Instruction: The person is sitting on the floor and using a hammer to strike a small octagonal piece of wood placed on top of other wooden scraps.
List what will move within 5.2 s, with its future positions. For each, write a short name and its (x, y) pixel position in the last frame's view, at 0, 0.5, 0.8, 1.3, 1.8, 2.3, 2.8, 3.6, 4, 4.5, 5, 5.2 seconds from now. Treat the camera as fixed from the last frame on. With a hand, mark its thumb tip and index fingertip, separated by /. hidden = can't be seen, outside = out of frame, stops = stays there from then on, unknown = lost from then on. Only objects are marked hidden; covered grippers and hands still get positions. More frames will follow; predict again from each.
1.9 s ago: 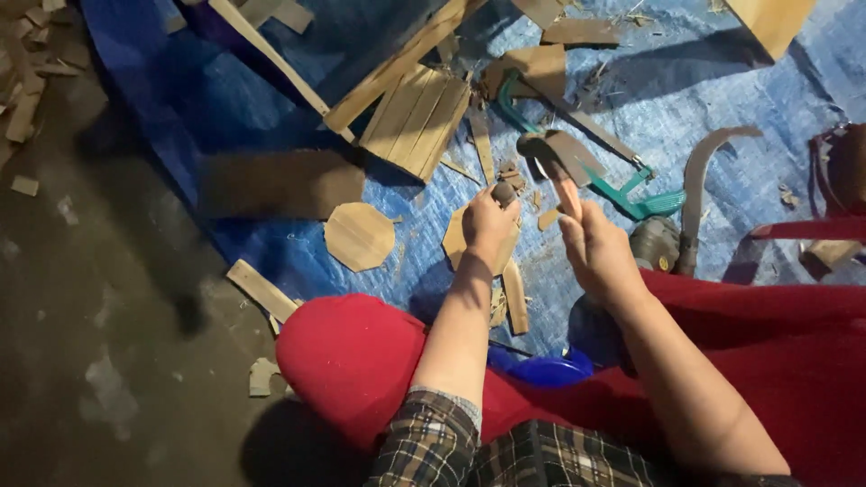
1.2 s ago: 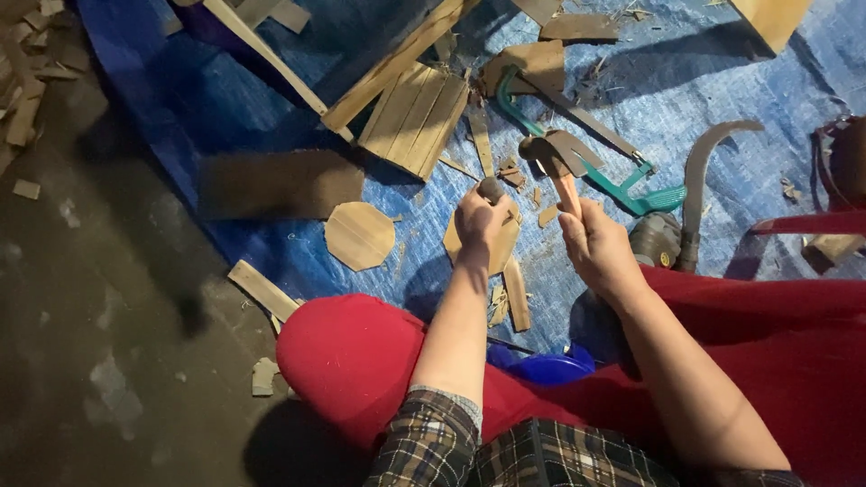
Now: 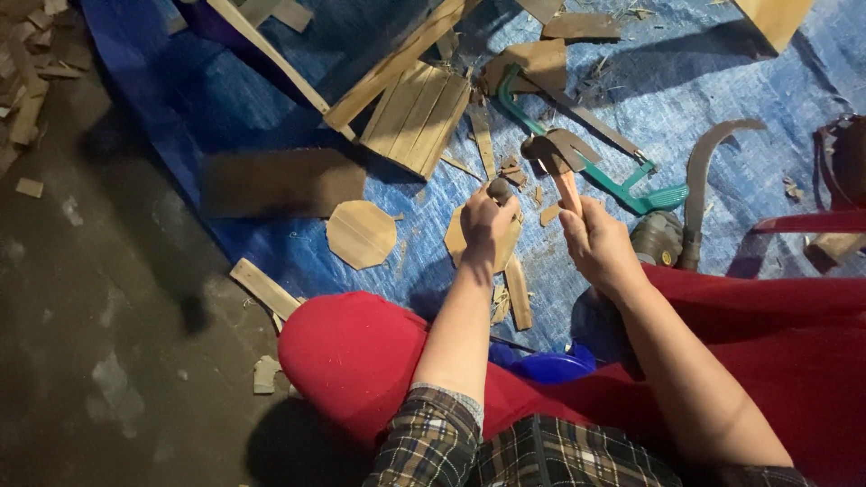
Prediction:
claw hammer: (567, 187) (561, 197) (538, 212) (539, 207) (570, 188) (567, 189) (563, 190) (561, 194) (550, 205) (540, 209) (545, 203) (561, 194)
wood chisel: (501, 196) (507, 196) (507, 202) (507, 198) (484, 199) (488, 198) (491, 196) (484, 202) (492, 198) (498, 201) (495, 200) (490, 194)
left hand: (507, 191)/(506, 202) (518, 200)/(508, 198) (519, 199)/(509, 199) (521, 204)/(509, 203) (488, 195)/(477, 203) (496, 199)/(485, 199) (503, 197)/(495, 200) (486, 200)/(477, 203) (505, 200)/(490, 198) (509, 201)/(499, 199) (511, 204)/(497, 202) (508, 196)/(495, 197)
right hand: (561, 213)/(560, 202) (555, 223)/(556, 209) (541, 232)/(549, 230) (538, 235)/(550, 237) (564, 214)/(563, 208) (562, 215)/(561, 207) (558, 215)/(557, 211) (557, 219)/(556, 214) (548, 227)/(549, 213) (540, 233)/(546, 225) (543, 223)/(547, 215) (556, 216)/(557, 212)

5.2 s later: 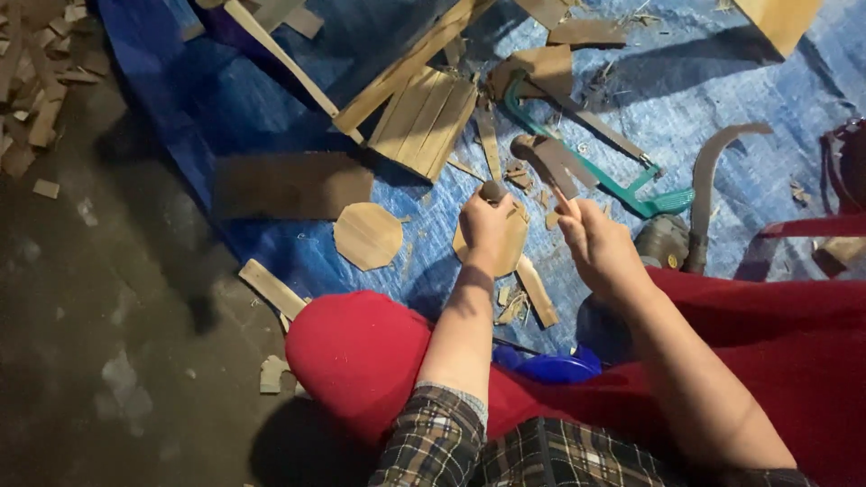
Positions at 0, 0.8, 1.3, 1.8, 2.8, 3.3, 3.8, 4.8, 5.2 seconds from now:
claw hammer: (564, 196) (563, 193) (545, 203) (534, 203) (565, 193) (559, 204) (552, 201) (535, 210) (558, 199)
right hand: (559, 217)/(561, 214) (561, 214)/(558, 208) (544, 220)/(549, 224) (536, 220)/(547, 222) (564, 208)/(561, 212) (558, 226)/(558, 213) (552, 215)/(552, 220) (539, 223)/(548, 228) (553, 213)/(556, 223)

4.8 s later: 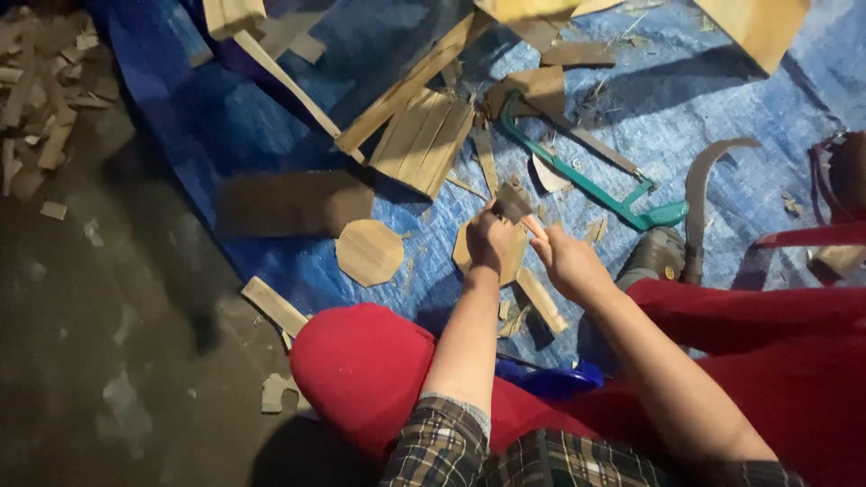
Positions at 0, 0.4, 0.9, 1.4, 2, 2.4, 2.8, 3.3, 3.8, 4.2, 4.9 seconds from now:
claw hammer: (532, 223) (554, 212) (530, 226) (531, 228) (550, 216) (549, 220) (526, 225) (540, 215) (539, 221) (527, 224) (561, 203)
right hand: (536, 235)/(545, 241) (549, 225)/(552, 235) (533, 241)/(543, 245) (532, 237)/(544, 244) (546, 229)/(548, 238) (544, 234)/(546, 235) (529, 243)/(542, 249) (541, 233)/(550, 241) (539, 235)/(544, 235) (530, 240)/(539, 243) (560, 217)/(556, 229)

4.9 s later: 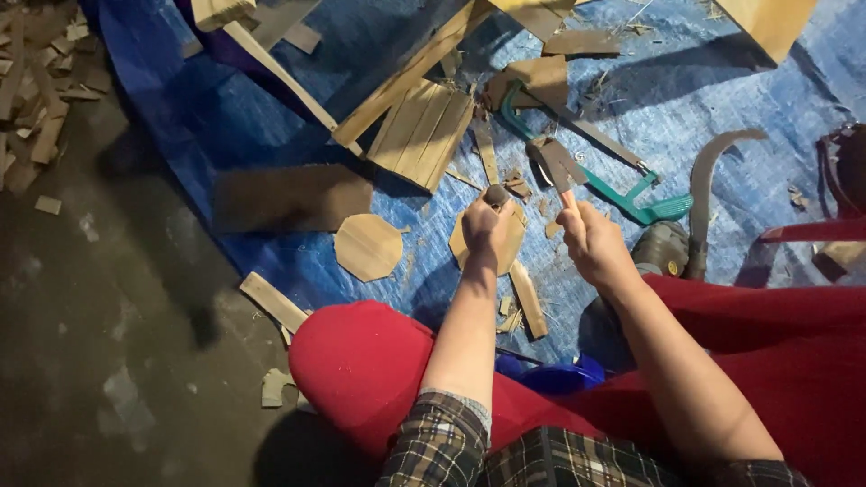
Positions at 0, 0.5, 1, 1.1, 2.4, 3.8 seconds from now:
claw hammer: (567, 196) (569, 197) (566, 199) (566, 200) (532, 218) (597, 230)
wood chisel: (497, 200) (499, 200) (501, 200) (500, 200) (496, 204) (475, 198)
left hand: (512, 202)/(504, 204) (519, 202)/(510, 208) (518, 203)/(509, 209) (516, 202)/(508, 209) (511, 207)/(510, 202) (477, 194)/(473, 204)
right hand: (566, 210)/(561, 222) (565, 211)/(559, 223) (564, 212)/(557, 225) (564, 212)/(557, 225) (533, 227)/(538, 230) (591, 238)/(604, 229)

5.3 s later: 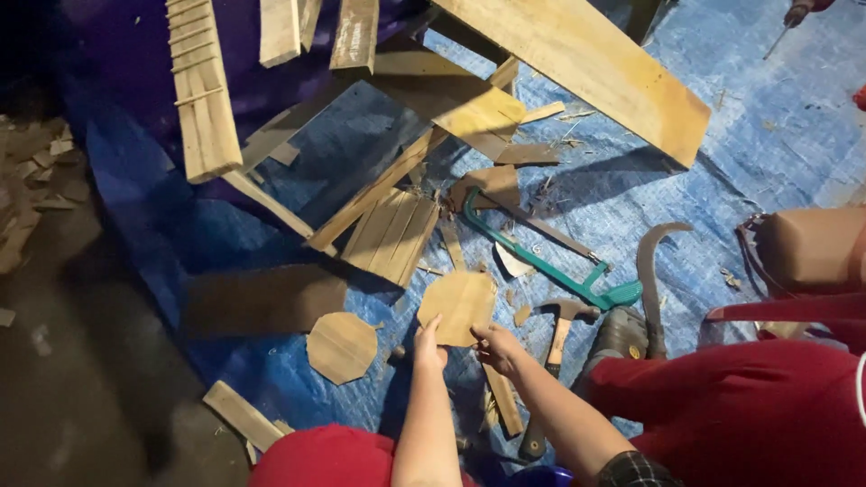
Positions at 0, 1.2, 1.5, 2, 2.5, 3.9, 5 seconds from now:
wood chisel: (402, 356) (402, 356) (402, 356) (402, 356) (402, 356) (402, 356) (429, 371)
larger octagonal wood piece: (457, 308) (512, 267) (512, 279) (513, 283) (509, 277) (498, 273) (497, 275)
left hand: (439, 309)/(433, 310) (472, 268)/(457, 251) (462, 271)/(453, 253) (461, 274)/(458, 260) (459, 271)/(454, 257) (454, 270)/(447, 259) (415, 332)/(407, 339)
right hand: (473, 327)/(477, 327) (572, 257)/(570, 260) (581, 259)/(571, 279) (578, 266)/(570, 289) (574, 264)/(571, 283) (564, 256)/(554, 265) (533, 286)/(531, 297)

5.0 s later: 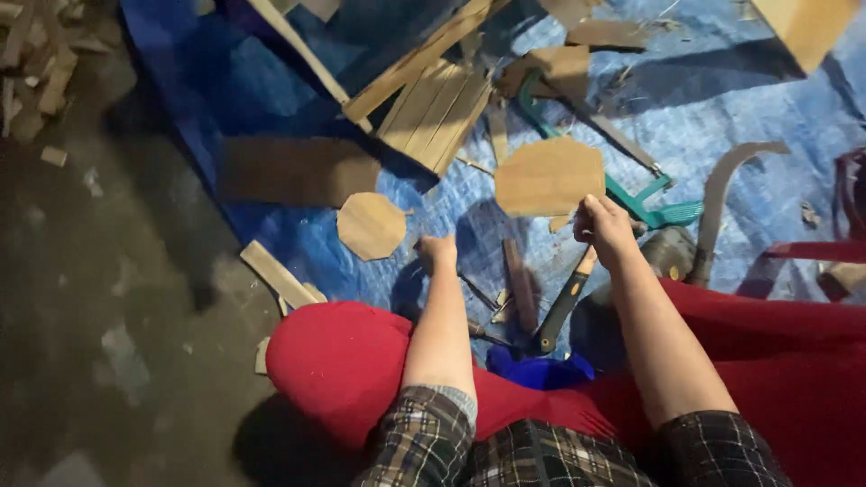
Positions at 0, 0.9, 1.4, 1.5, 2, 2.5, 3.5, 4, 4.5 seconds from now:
claw hammer: (578, 277) (578, 277) (578, 277) (578, 277) (578, 277) (578, 277) (588, 263) (585, 260) (603, 220)
wood chisel: (456, 272) (438, 277) (479, 213) (488, 213) (491, 212) (506, 211) (506, 218) (509, 220) (524, 211)
larger octagonal wood piece: (549, 177) (495, 224) stops
short wooden strip: (520, 285) (493, 275) (533, 285) stops
left hand: (446, 233)/(437, 239) (440, 259)/(423, 265) (480, 207)/(470, 205) (491, 209)/(483, 206) (501, 207)/(492, 206) (521, 209)/(513, 208) (524, 218)/(516, 209) (528, 220)/(517, 214) (536, 213)/(529, 213)
right hand: (584, 196)/(580, 208) (497, 304)/(508, 291) (522, 288)/(531, 286) (532, 281)/(537, 277) (525, 259)/(533, 238) (544, 258)/(546, 252) (579, 265)/(602, 257) (573, 262)/(597, 259) (595, 221)/(595, 221)

